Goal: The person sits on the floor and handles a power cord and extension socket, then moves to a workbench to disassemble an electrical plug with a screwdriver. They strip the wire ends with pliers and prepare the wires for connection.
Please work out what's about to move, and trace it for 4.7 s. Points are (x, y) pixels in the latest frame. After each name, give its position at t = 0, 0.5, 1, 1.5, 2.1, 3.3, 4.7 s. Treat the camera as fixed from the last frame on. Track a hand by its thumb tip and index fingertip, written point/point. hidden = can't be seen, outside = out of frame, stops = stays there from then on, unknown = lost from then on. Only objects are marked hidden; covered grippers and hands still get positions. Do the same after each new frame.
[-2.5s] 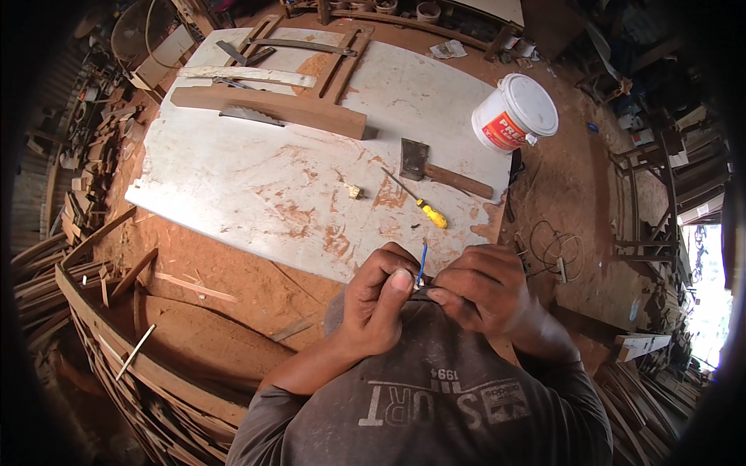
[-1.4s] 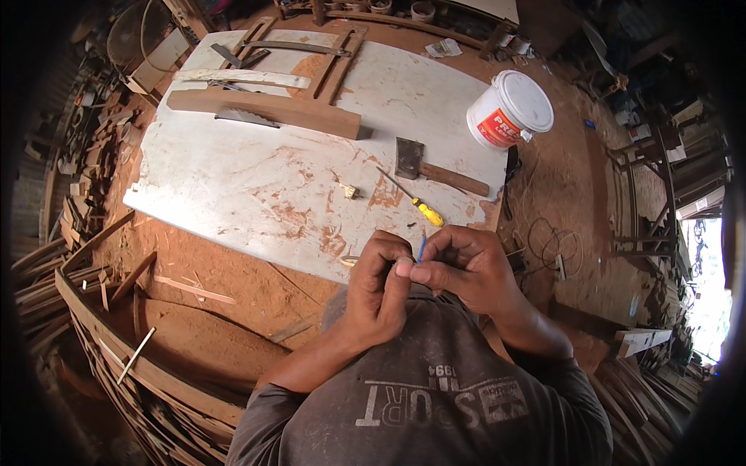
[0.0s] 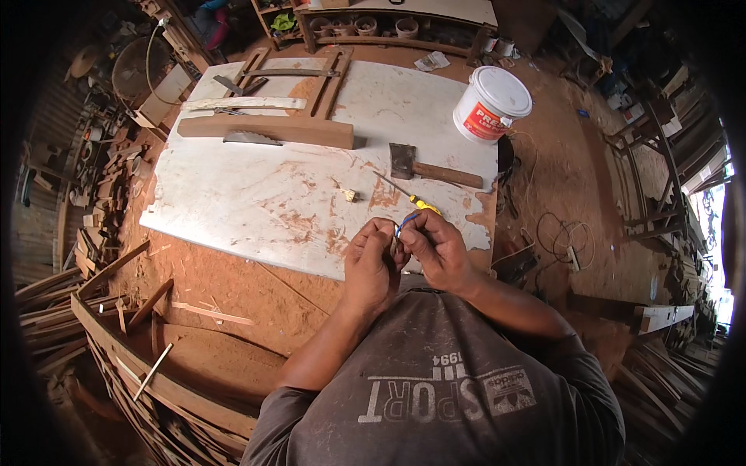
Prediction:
power cord with exposed blue wire: (396, 233) (396, 236) (383, 253) (412, 253) (404, 252) (414, 250) (421, 250)
chisel with frayed wooden handle: hidden (438, 272) (459, 277) (432, 230) (463, 252) (455, 238) (461, 243)
left hand: (386, 225)/(394, 232) (384, 228)/(393, 241) (373, 237)/(384, 242) (408, 235)/(415, 238) (403, 258)/(400, 252) (412, 263)/(413, 257) (422, 261)/(420, 248)
right hand: (408, 234)/(402, 238) (410, 225)/(407, 238) (460, 283)/(464, 270) (414, 237)/(416, 243) (463, 245)/(457, 234) (451, 217)/(440, 238) (455, 224)/(448, 242)

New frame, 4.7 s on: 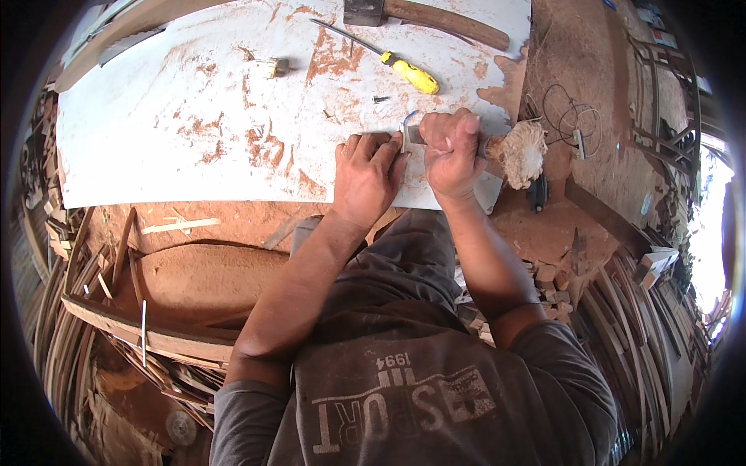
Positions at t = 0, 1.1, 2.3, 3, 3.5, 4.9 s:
power cord with exposed blue wire: (402, 140) (416, 138) (412, 138) (408, 137) (407, 138) (398, 180)
chisel with frayed wooden handle: (472, 143) (474, 144) (486, 135) (493, 142) (495, 149) (516, 116)
left hand: (403, 158)/(400, 138) (411, 163)/(415, 145) (410, 158)/(408, 145) (404, 159)/(406, 144) (403, 158)/(405, 142) (404, 152)/(399, 145)
right hand: (468, 117)/(449, 141) (468, 116)/(457, 141) (478, 107)/(455, 133) (486, 110)/(466, 142) (481, 117)/(462, 148) (426, 147)/(426, 136)

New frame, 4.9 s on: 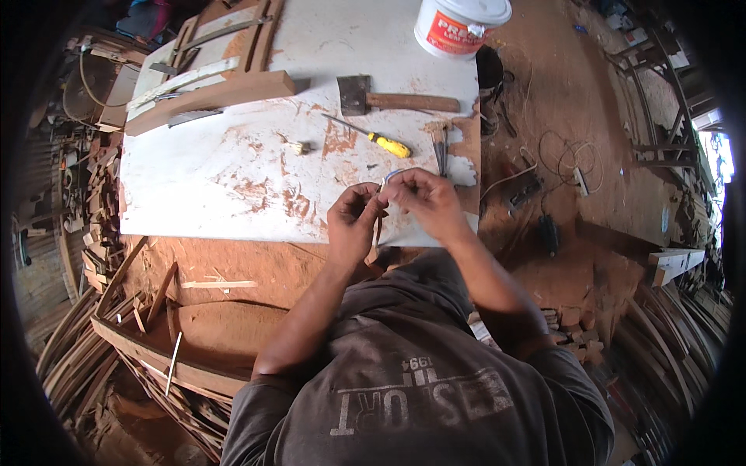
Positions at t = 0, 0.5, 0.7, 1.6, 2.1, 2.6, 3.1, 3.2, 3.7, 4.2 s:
power cord with exposed blue wire: (380, 214) (361, 214) (352, 219) (338, 232) (324, 215) (324, 208) (338, 231) (335, 231) (365, 259) (368, 220)
left hand: (381, 195)/(380, 191) (360, 189)/(368, 188) (343, 196)/(360, 195) (311, 214)/(322, 224) (321, 244)/(335, 248) (319, 230)/(317, 246) (325, 198)/(335, 191) (319, 192)/(344, 200) (315, 207)/(333, 225) (316, 181)/(339, 196)
right hand: (393, 188)/(396, 183) (373, 174)/(367, 181) (369, 180)/(363, 190) (322, 196)/(322, 203) (320, 159)/(309, 175) (310, 149)/(302, 160) (315, 180)/(314, 175) (325, 174)/(320, 175) (351, 227)/(351, 230) (395, 163)/(377, 178)

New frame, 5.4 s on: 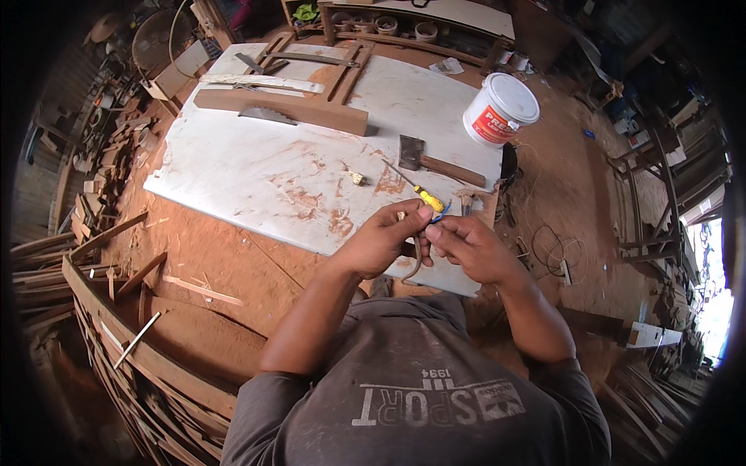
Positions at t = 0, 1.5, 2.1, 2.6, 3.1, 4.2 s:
power cord with exposed blue wire: (417, 242) (443, 299) (434, 314) (440, 307) (434, 253) (423, 312)
left hand: (429, 207)/(435, 227) (438, 277)/(452, 301) (438, 319)/(421, 348) (440, 299)/(415, 337) (422, 237)/(435, 263) (432, 327)/(413, 357)
right hand: (433, 228)/(433, 250) (488, 260)/(476, 297) (475, 291)/(475, 326) (490, 272)/(495, 302) (489, 228)/(487, 259) (454, 313)/(461, 336)

